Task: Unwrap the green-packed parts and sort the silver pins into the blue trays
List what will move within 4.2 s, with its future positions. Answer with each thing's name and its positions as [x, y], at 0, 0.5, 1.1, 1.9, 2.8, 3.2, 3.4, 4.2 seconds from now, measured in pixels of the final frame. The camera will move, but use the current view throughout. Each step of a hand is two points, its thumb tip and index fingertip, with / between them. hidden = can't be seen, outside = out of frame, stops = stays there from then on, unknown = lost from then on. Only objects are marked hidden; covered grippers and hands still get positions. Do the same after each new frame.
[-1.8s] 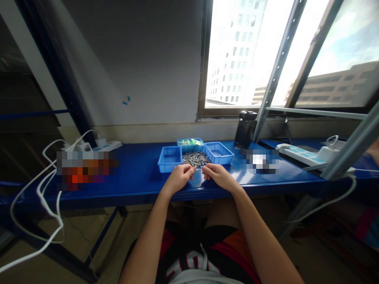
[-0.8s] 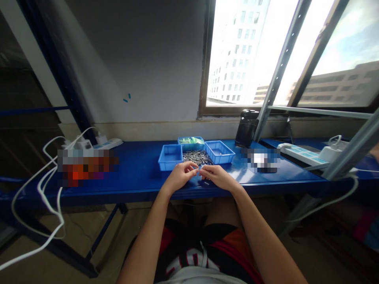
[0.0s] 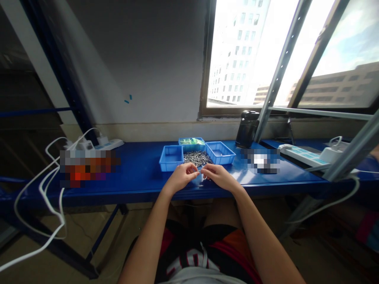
left hand: [200, 173]/[198, 174] [198, 170]/[197, 174] [197, 170]/[196, 172] [197, 167]/[194, 175] [201, 172]/[201, 164] [204, 181]/[207, 165] [204, 178]/[206, 166] [198, 170]/[198, 174]

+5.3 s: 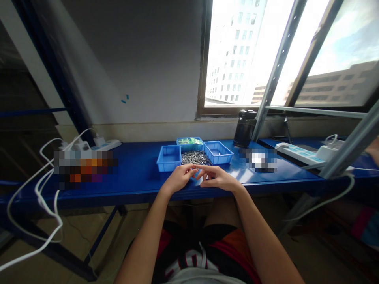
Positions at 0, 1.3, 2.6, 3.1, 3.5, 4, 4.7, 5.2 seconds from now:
small clear plastic bag: [197, 177] [197, 174] [196, 170] stops
silver pin: hidden hidden hidden [208, 162] [208, 162] [207, 181] stops
silver pin: hidden hidden hidden hidden hidden [206, 164] [206, 163] [214, 180]
right hand: [202, 186]/[193, 166] [202, 168]/[201, 170] [206, 164]/[204, 162] [211, 160]/[213, 149] [210, 160]/[209, 151] [207, 164]/[207, 156] [207, 164]/[206, 160] [208, 163]/[207, 162]

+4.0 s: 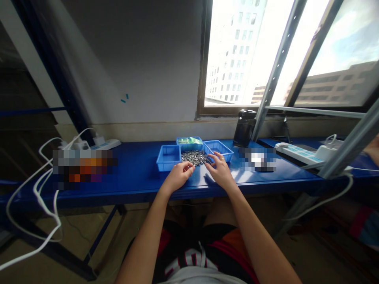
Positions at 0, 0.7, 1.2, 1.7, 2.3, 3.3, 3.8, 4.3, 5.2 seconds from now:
silver pin: [205, 163] [206, 162] [213, 180] [213, 180] [213, 180] hidden hidden hidden hidden
silver pin: hidden hidden [205, 162] [205, 164] [211, 181] hidden hidden hidden hidden
right hand: [206, 163]/[207, 156] [207, 163]/[206, 159] [207, 162]/[207, 162] [208, 161]/[207, 162] [210, 160]/[209, 161] [201, 170]/[200, 167] [200, 172]/[198, 167] [203, 170]/[198, 168] [206, 170]/[204, 173]

